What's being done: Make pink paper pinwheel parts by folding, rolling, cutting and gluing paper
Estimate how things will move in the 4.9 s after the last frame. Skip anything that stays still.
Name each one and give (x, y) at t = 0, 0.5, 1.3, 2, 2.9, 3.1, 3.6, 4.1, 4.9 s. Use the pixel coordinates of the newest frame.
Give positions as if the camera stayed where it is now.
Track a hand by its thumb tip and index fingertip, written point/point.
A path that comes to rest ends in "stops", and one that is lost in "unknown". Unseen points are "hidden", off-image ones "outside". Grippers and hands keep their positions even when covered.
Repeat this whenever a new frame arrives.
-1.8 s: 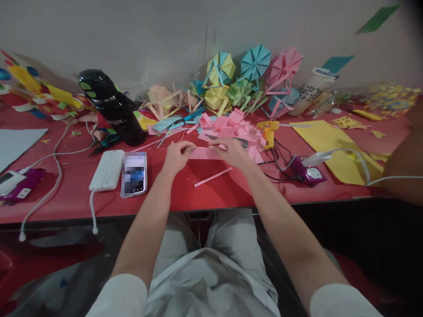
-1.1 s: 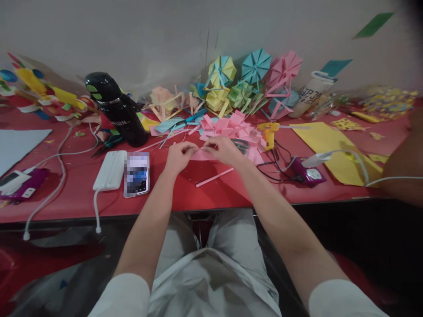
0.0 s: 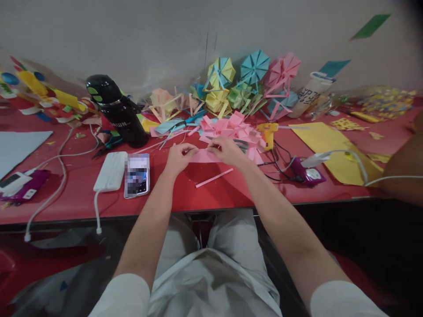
left hand: (197, 150)/(198, 151) (197, 150)/(198, 151) (199, 150)/(199, 152) (199, 153)/(200, 151) (208, 155)/(207, 153) stops
right hand: (208, 149)/(207, 152) (213, 148)/(213, 151) (217, 150)/(217, 152) (216, 150)/(215, 150) (212, 155)/(210, 154) stops

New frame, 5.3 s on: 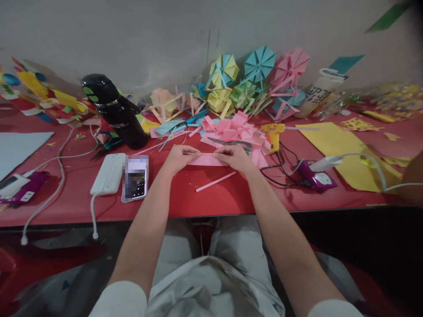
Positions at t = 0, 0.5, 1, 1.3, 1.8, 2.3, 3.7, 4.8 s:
left hand: (203, 155)/(201, 154) (201, 154)/(199, 155) (198, 152)/(197, 153) (196, 152)/(196, 153) (194, 152)/(194, 154) (198, 156)/(197, 155) (210, 160)/(209, 157) (208, 160)/(206, 158)

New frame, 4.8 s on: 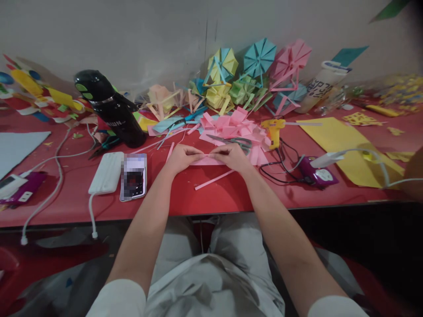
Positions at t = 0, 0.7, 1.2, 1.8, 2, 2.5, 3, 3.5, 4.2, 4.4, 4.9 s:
left hand: (207, 157)/(205, 156) (203, 157)/(201, 153) (201, 156)/(199, 152) (197, 154)/(197, 152) (196, 154)/(197, 151) (194, 153)/(195, 151) (199, 154)/(198, 152) (205, 155)/(203, 153) (208, 155)/(204, 154) stops

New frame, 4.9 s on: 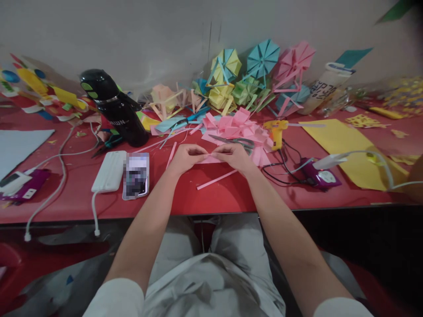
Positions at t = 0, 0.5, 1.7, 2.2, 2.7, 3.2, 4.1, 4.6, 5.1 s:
pink paper strip: (210, 158) (210, 159) (209, 158) (209, 158) (210, 157) (210, 158) (200, 158) (200, 161) (200, 163)
left hand: (212, 157)/(208, 155) (211, 157)/(207, 156) (212, 157)/(208, 156) (211, 157)/(207, 157) (212, 157)/(207, 157) (209, 160)/(209, 159) (201, 163)/(195, 160) (194, 162)/(196, 145) (197, 163)/(200, 148)
right hand: (212, 155)/(212, 155) (211, 157)/(211, 155) (211, 156)/(212, 157) (211, 157)/(211, 157) (211, 157)/(212, 157) (212, 157)/(214, 155) (191, 154)/(201, 158) (196, 160)/(198, 157) unknown

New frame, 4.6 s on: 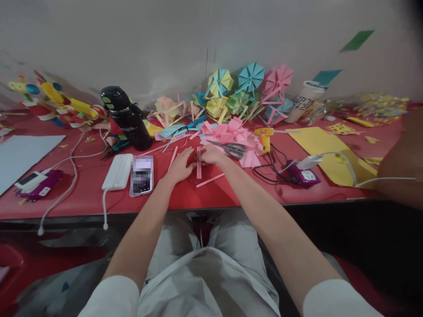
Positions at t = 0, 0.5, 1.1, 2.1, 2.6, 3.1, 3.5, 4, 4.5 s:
yellow hot glue gun: (265, 136) (265, 136) (265, 136) (265, 136) (265, 136) (278, 124) (228, 138) (216, 143) (215, 144)
left hand: (194, 164)/(195, 149) (197, 165)/(199, 152) (202, 169)/(200, 154) (203, 168)/(203, 154) (205, 168)/(203, 153) (204, 168)/(199, 148) stops

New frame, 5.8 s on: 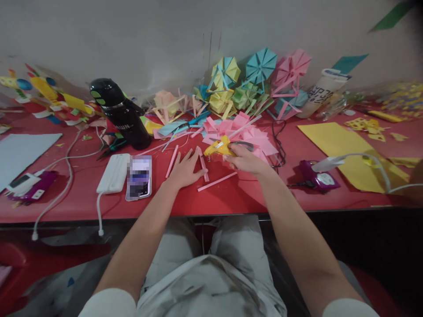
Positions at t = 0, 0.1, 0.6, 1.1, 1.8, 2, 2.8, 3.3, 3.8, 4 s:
yellow hot glue gun: (219, 148) (220, 149) (221, 151) (222, 153) (223, 154) (223, 155) (254, 138) (243, 166) (229, 170) (228, 170)

